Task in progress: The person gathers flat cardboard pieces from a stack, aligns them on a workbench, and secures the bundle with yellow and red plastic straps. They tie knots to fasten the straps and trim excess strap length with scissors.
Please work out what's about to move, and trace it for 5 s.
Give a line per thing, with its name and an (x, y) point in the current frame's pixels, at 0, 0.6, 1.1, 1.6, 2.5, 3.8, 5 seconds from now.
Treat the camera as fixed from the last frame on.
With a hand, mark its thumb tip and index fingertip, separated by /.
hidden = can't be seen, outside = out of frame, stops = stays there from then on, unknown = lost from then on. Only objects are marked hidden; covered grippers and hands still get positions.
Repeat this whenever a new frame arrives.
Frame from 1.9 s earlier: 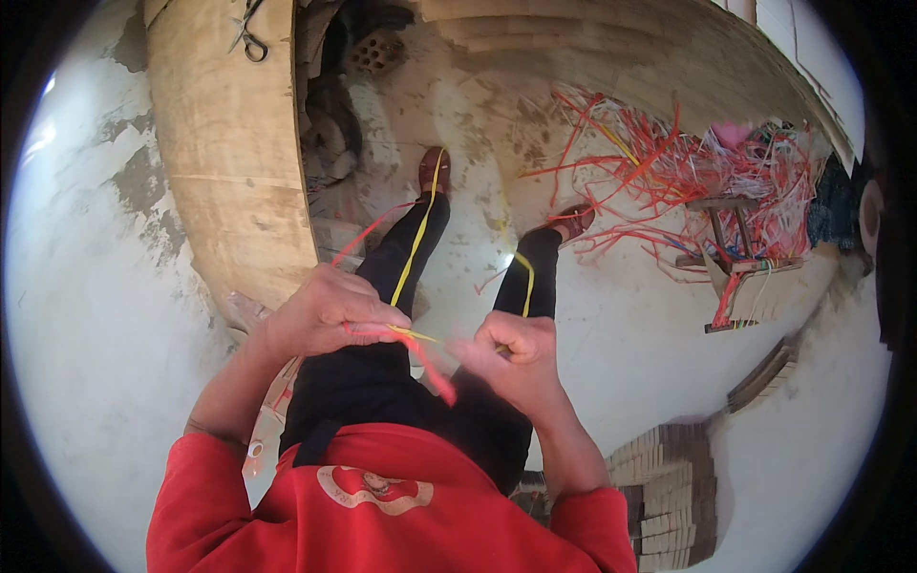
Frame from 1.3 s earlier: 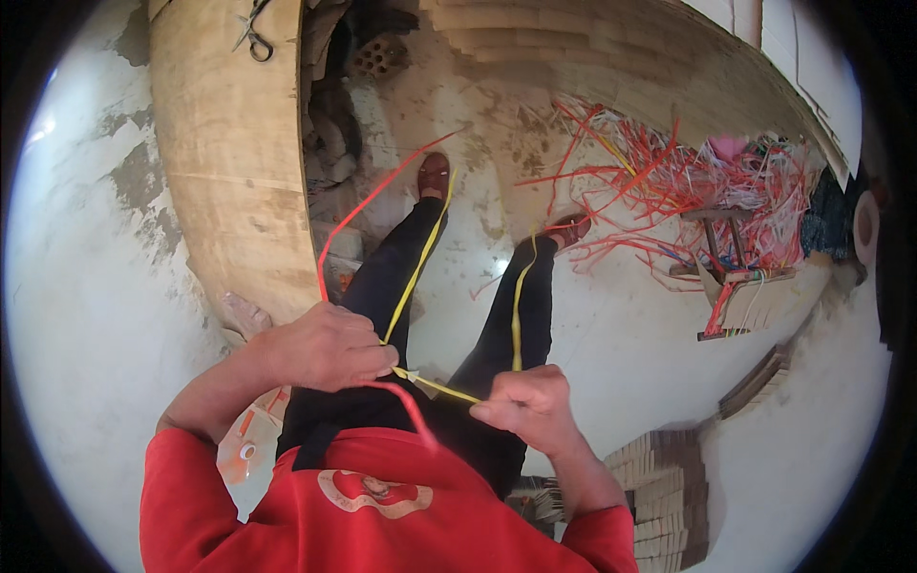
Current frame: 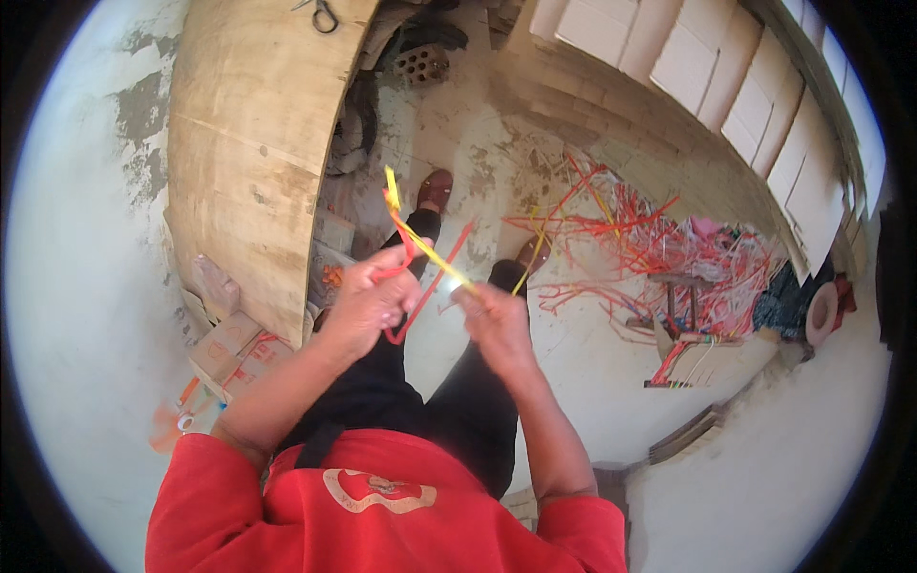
yellow plastic strap: (441, 264) (432, 278) (407, 280) (221, 122) (250, 106) (239, 95) (239, 95)
red plastic strap: (408, 318) (339, 323) (252, 325) (74, 332) (182, 241) (246, 195) (242, 154)
left hand: (414, 274)/(426, 248) (351, 234)/(367, 233) (242, 248)/(261, 251) (120, 303)/(113, 300) (191, 290)/(193, 283) (252, 254)/(254, 261) (341, 254)/(333, 223)
right hand: (458, 297)/(458, 301) (433, 329)/(428, 322) (422, 344)/(425, 343) (170, 166)/(190, 175) outside (284, 68)/(283, 63) (409, 232)/(429, 219)

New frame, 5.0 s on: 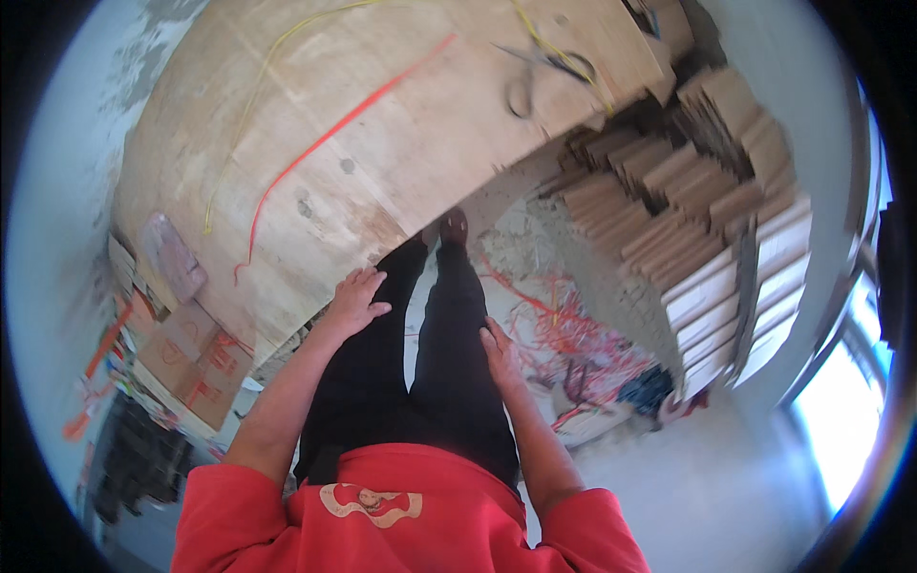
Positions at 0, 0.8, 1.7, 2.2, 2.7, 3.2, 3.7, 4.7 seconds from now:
red plastic strap: hidden (531, 302) (532, 300) (560, 332) (578, 384) (516, 385) (489, 373) (501, 372)
left hand: (385, 308)/(382, 273) (397, 349)/(404, 328) (404, 347)/(413, 327) (415, 346)/(422, 328) (413, 340)/(421, 324) (498, 378)/(499, 376) (453, 363)/(452, 368) (485, 361)/(490, 362)
right hand: (483, 331)/(489, 317) (452, 374)/(451, 372) (527, 297)/(549, 302) (583, 348)/(587, 347) (585, 400)/(585, 396) (492, 381)/(486, 386) (483, 305)/(497, 288) (491, 364)/(478, 349)

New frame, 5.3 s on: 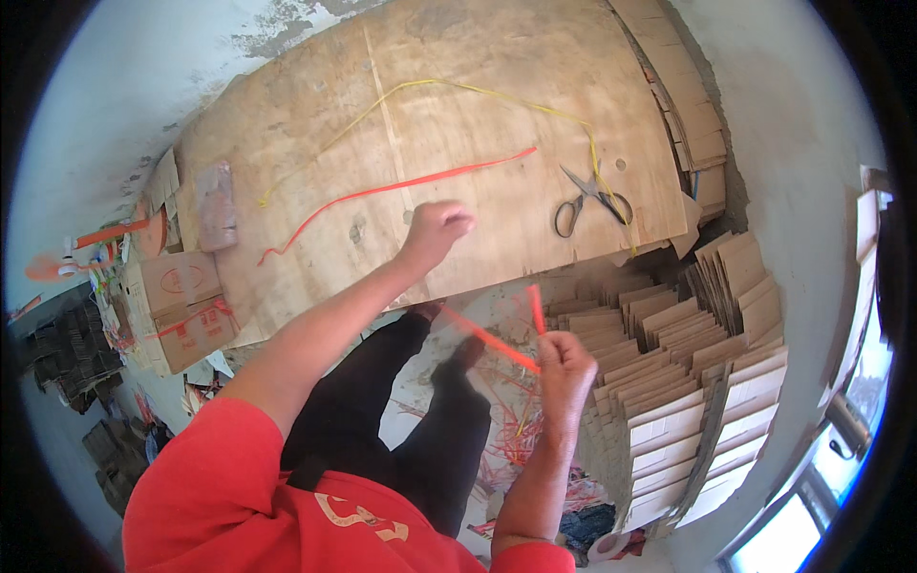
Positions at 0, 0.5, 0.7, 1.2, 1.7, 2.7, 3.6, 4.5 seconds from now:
red plastic strap: (390, 186) (403, 189) (403, 200) (356, 223) (330, 226) (323, 237) (338, 242) (319, 240)
red plastic strap: (502, 348) (560, 233) (552, 245) (482, 207) (446, 174) (434, 216) (395, 245) (396, 215)
left hand: (469, 224)/(465, 229) (510, 159)/(511, 155) (514, 161)/(515, 166) (464, 153)/(472, 154) (403, 138)/(408, 148) (414, 190)/(413, 200) (394, 169)/(399, 177) (382, 175)/(398, 178)
right hand: (546, 339)/(543, 342) (561, 230)/(559, 234) (564, 205)/(562, 209) (493, 171)/(485, 177) (471, 194)/(466, 177) (429, 169)/(428, 172) (417, 184)/(415, 203) (414, 176)/(435, 201)

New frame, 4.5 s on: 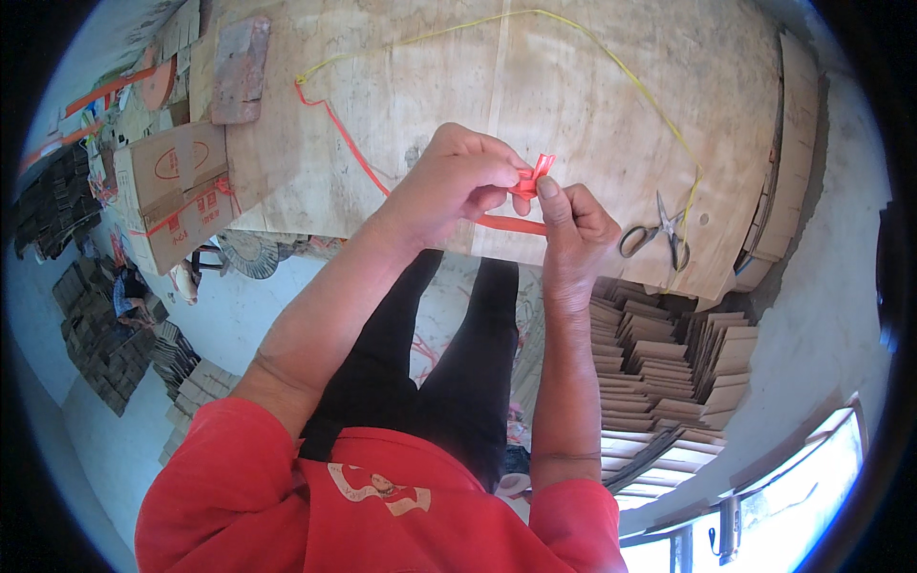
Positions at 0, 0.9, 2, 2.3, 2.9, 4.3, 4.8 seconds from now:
yellow plastic strap: (550, 14) (550, 14) (550, 14) (550, 14) (550, 18) (714, 284) hidden
red plastic strap: (375, 180) (374, 178) (483, 149) (472, 143) (454, 147) (592, 231) (592, 231)
red plastic strap: (504, 223) (529, 193) (696, 269) (671, 250) (659, 266) stops
left hand: (513, 175)/(530, 187) (513, 190)/(531, 190) (366, 145)/(362, 147) (339, 149)/(342, 150) (327, 149)/(332, 132) (567, 339)/(601, 341) (577, 466)/(596, 478)
right hand: (544, 182)/(554, 223) (544, 185)/(563, 225) (698, 211)/(706, 215) (673, 191)/(679, 193) (688, 143)/(693, 141) (406, 362)/(399, 357) (466, 397)/(467, 394)

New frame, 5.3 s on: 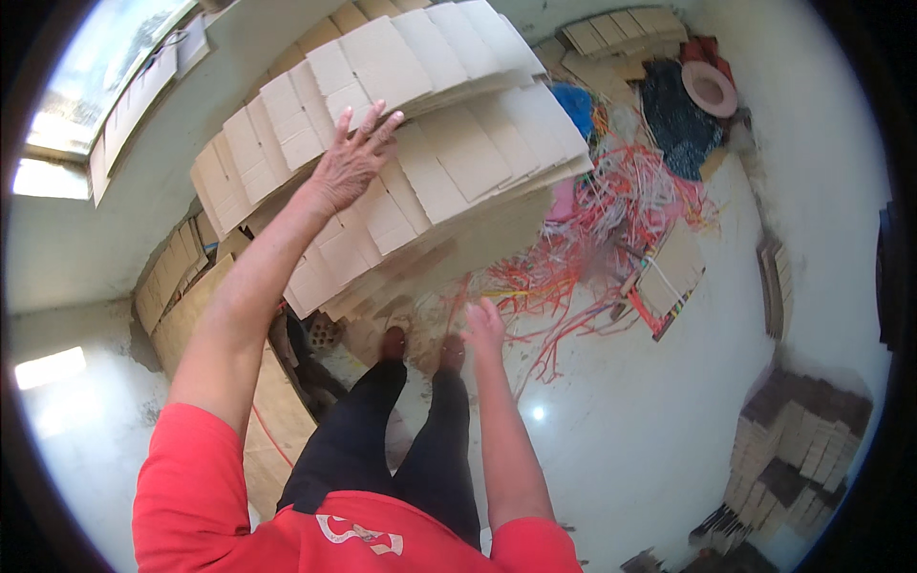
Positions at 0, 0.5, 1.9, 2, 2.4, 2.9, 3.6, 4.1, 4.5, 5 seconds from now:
bundle of flat cardboard pieces: (423, 193) (423, 193) (423, 193) (423, 193) (423, 193) (423, 193) (407, 221) stops
left hand: (373, 162)/(388, 146) (366, 139)/(396, 120) (397, 182)/(395, 136) stops
right hand: (466, 307)/(480, 299) (428, 251)/(459, 244) (434, 262)/(445, 259) (432, 263)/(442, 264) (437, 243)/(439, 252) (453, 248)/(448, 248) (461, 245)/(448, 246) (469, 250)/(451, 249) (469, 254)/(454, 253) (469, 246)/(452, 247)

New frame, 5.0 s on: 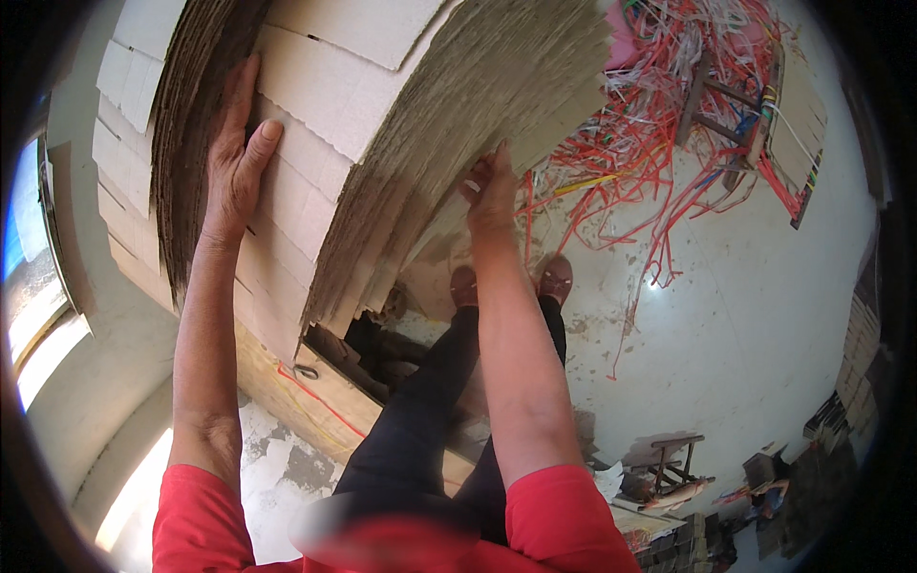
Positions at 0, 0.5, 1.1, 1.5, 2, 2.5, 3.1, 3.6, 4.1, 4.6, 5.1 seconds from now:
bundle of flat cardboard pieces: (361, 160) (356, 166) (349, 170) (350, 170) (372, 154) (428, 123) (550, 216) (337, 523) (234, 561) (320, 521) (363, 482)
right hand: (503, 144)/(480, 153) (497, 148)/(494, 152) (523, 148)/(500, 147) (519, 141)/(497, 142) (525, 130)/(499, 118) (535, 165)/(507, 151) (567, 216)/(546, 209) unknown

